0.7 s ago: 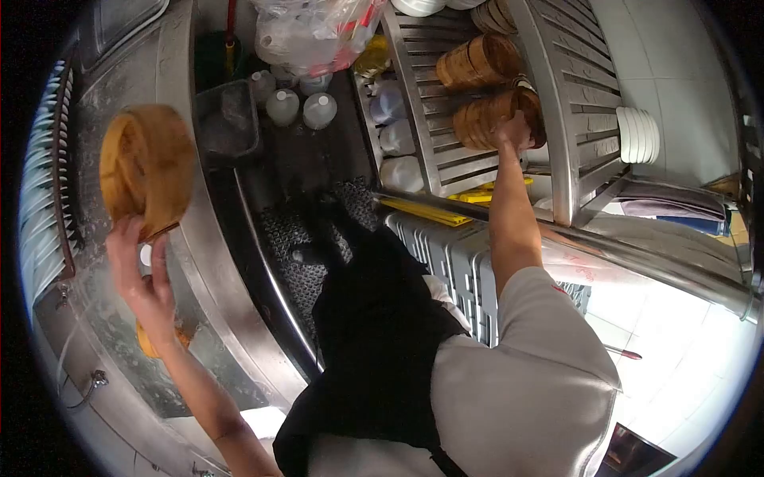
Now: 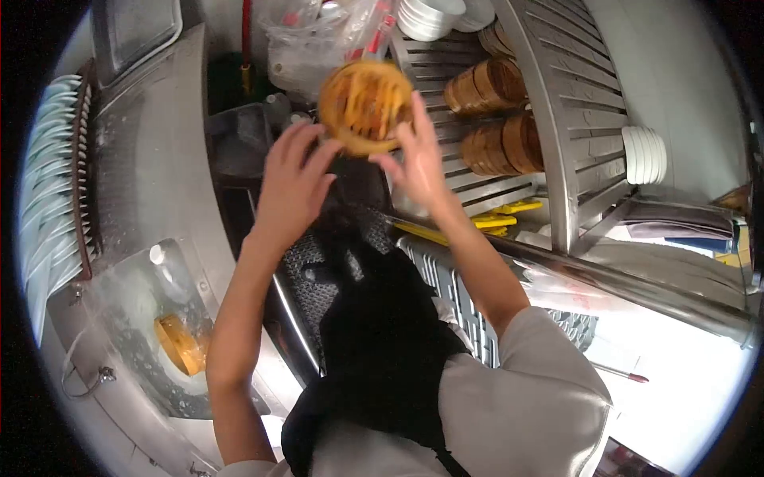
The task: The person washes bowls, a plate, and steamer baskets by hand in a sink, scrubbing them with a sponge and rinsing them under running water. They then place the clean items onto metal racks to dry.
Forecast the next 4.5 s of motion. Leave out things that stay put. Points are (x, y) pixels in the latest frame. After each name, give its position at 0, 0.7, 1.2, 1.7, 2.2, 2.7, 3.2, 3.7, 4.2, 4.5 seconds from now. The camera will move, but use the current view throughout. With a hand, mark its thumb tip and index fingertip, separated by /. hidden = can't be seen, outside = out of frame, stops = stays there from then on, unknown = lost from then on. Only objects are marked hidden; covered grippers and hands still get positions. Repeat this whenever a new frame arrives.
light bamboo steamer basket: (366, 107) (456, 133) (515, 156) stops
light bamboo steamer basket: (180, 343) (194, 354) (209, 359) (163, 429) (146, 353) (521, 134) (533, 141) (531, 142) (530, 169) (530, 169)
dark brown bamboo steamer basket: hidden hidden (220, 351) (220, 351) (220, 351) (224, 358) (199, 352) (172, 312) (288, 180) (314, 185)
left hand: (317, 176)/(328, 145) (178, 322)/(173, 321) (209, 367)/(206, 364) (163, 398)/(175, 386) (140, 342)/(134, 315) (222, 356)/(213, 347) (207, 373)/(201, 367) (187, 353)/(173, 345) (286, 239)/(293, 220) (318, 223)/(319, 203)
right hand: (383, 151)/(402, 131) (486, 88)/(501, 87) (218, 312)/(199, 306) (186, 374)/(158, 355) (181, 278)/(192, 277) (535, 143)/(523, 142) (552, 154)/(542, 153) (549, 156)/(540, 156) (336, 169)/(311, 176) (334, 171)/(328, 171)

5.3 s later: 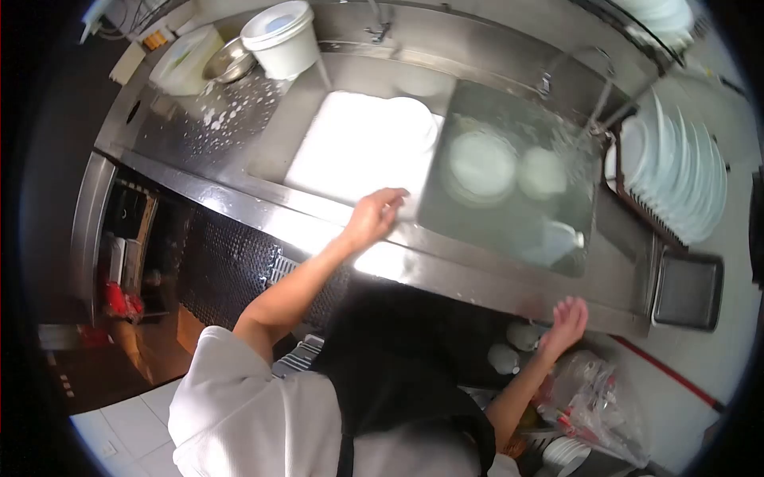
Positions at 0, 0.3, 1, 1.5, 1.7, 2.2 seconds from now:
left hand: (396, 204)/(404, 195) (267, 146)/(256, 123) (259, 137)/(251, 114) (258, 137)/(250, 114) (257, 139)/(248, 116) (184, 175)/(188, 164)
right hand: (574, 308)/(573, 303) (361, 162)/(364, 158) (366, 182)/(371, 183) (362, 175)/(365, 178) (361, 169)/(364, 173) (236, 41)/(238, 36)

